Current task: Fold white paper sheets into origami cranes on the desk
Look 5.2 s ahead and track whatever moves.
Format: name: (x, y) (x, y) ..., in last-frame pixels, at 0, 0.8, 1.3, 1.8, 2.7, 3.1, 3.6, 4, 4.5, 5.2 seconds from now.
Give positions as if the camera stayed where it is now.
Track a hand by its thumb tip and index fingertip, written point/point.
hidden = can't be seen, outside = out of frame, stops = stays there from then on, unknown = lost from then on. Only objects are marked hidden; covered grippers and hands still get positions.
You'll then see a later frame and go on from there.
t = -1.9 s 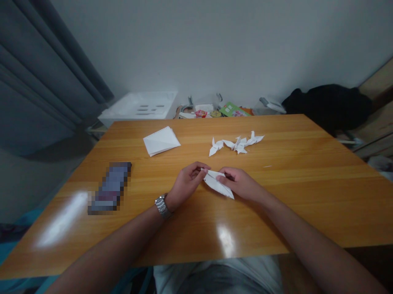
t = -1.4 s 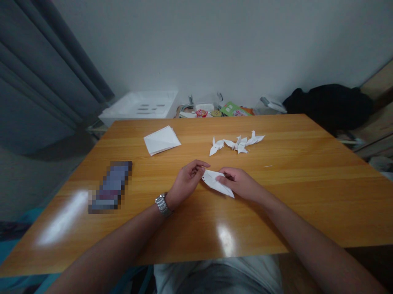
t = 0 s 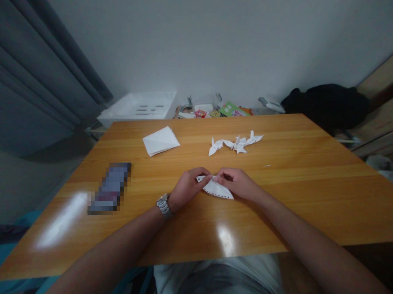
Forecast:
partly folded white paper sheet: (216, 186) (219, 181) (220, 180) (219, 186) (213, 176) (213, 180) (210, 182) (212, 190) (213, 180) (217, 181)
left hand: (212, 177)/(212, 179) (207, 170)/(207, 177) (205, 169)/(209, 177) (215, 181)/(215, 181) (207, 172)/(206, 175) (209, 176)/(209, 175) (208, 174)/(207, 175) (213, 179)/(213, 179) (208, 173)/(205, 173) (212, 176)/(209, 171)
right hand: (215, 178)/(216, 183) (218, 174)/(219, 180) (220, 173)/(221, 178) (217, 179)/(218, 183) (221, 177)/(220, 181) (221, 178)/(219, 181) (222, 174)/(219, 176) (221, 177)/(219, 181) (217, 177)/(216, 175) (220, 176)/(215, 175)

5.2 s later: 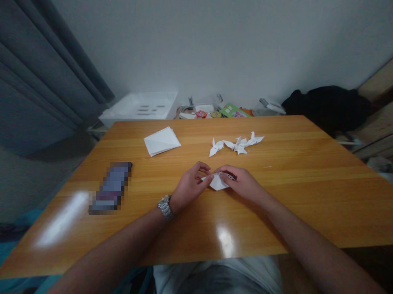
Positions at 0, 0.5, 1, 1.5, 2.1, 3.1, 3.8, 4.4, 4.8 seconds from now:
partly folded white paper sheet: (217, 181) (216, 184) (216, 182) (215, 177) (215, 175) (213, 174) (212, 177) stops
left hand: (213, 176)/(209, 171) (215, 179)/(214, 178) (213, 179)/(215, 177) (210, 175)/(212, 170) (210, 174)/(210, 170) (209, 174)/(208, 167) (210, 171)/(207, 175) stops
right hand: (221, 176)/(215, 176) (218, 177)/(215, 179) (219, 177)/(215, 179) (221, 174)/(216, 170) (221, 173)/(215, 168) (220, 173)/(217, 172) (220, 172)/(217, 175) stops

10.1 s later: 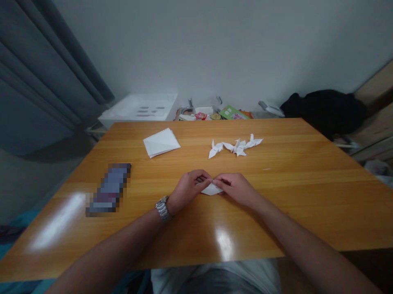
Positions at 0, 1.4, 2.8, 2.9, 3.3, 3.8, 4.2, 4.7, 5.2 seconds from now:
partly folded white paper sheet: (212, 188) (211, 177) (213, 176) (213, 178) stops
left hand: (213, 180)/(211, 183) (206, 171)/(204, 176) (208, 186)/(213, 181) (209, 184)/(215, 179) (210, 181)/(210, 178) (205, 182)/(209, 175) (207, 185)/(210, 177) (210, 190)/(212, 186) (210, 190)/(211, 188)
right hand: (214, 181)/(214, 189) (222, 174)/(217, 180) (218, 180)/(216, 175) (217, 181)/(215, 176) (217, 183)/(212, 178) (217, 183)/(212, 180) (218, 184)/(216, 184) (217, 191)/(214, 190) (217, 188)/(216, 190)

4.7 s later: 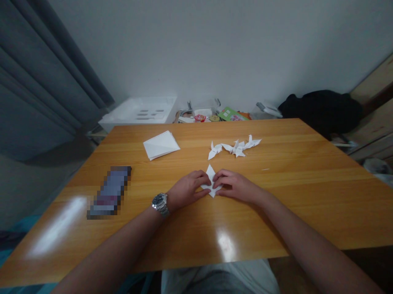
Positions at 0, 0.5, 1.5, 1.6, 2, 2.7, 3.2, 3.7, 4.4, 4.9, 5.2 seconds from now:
left hand: (210, 191)/(212, 187) (210, 191)/(211, 189) (210, 184)/(210, 181) (209, 182)/(209, 182) (208, 177)/(206, 180) (207, 175)/(206, 176) (207, 174)/(208, 170) (209, 169)/(211, 165) (206, 178)/(203, 173) (206, 174)/(206, 173) (204, 170)/(205, 171)
right hand: (217, 192)/(214, 191) (217, 189)/(216, 191) (216, 182)/(214, 183) (215, 182)/(215, 184) (215, 180)/(218, 182) (216, 175)/(217, 176) (216, 174)/(215, 171) (215, 174)/(213, 169) (215, 179)/(211, 172) (211, 171)/(211, 171) (212, 171)/(210, 168)

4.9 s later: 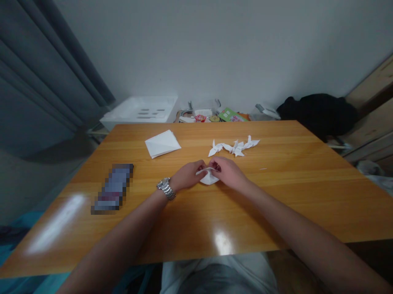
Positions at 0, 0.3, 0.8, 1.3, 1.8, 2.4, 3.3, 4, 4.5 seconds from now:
partly folded white paper sheet: (209, 176) (208, 173) (211, 174) (213, 174) (214, 174) (214, 172) (217, 178) stops
right hand: (211, 170)/(211, 169) (212, 170)/(210, 167) (218, 171)/(212, 167) (220, 173)/(215, 169) (218, 172)/(216, 169) (218, 171)/(217, 165) (216, 176)/(215, 174) (217, 174)/(216, 178) (217, 177)/(215, 179)

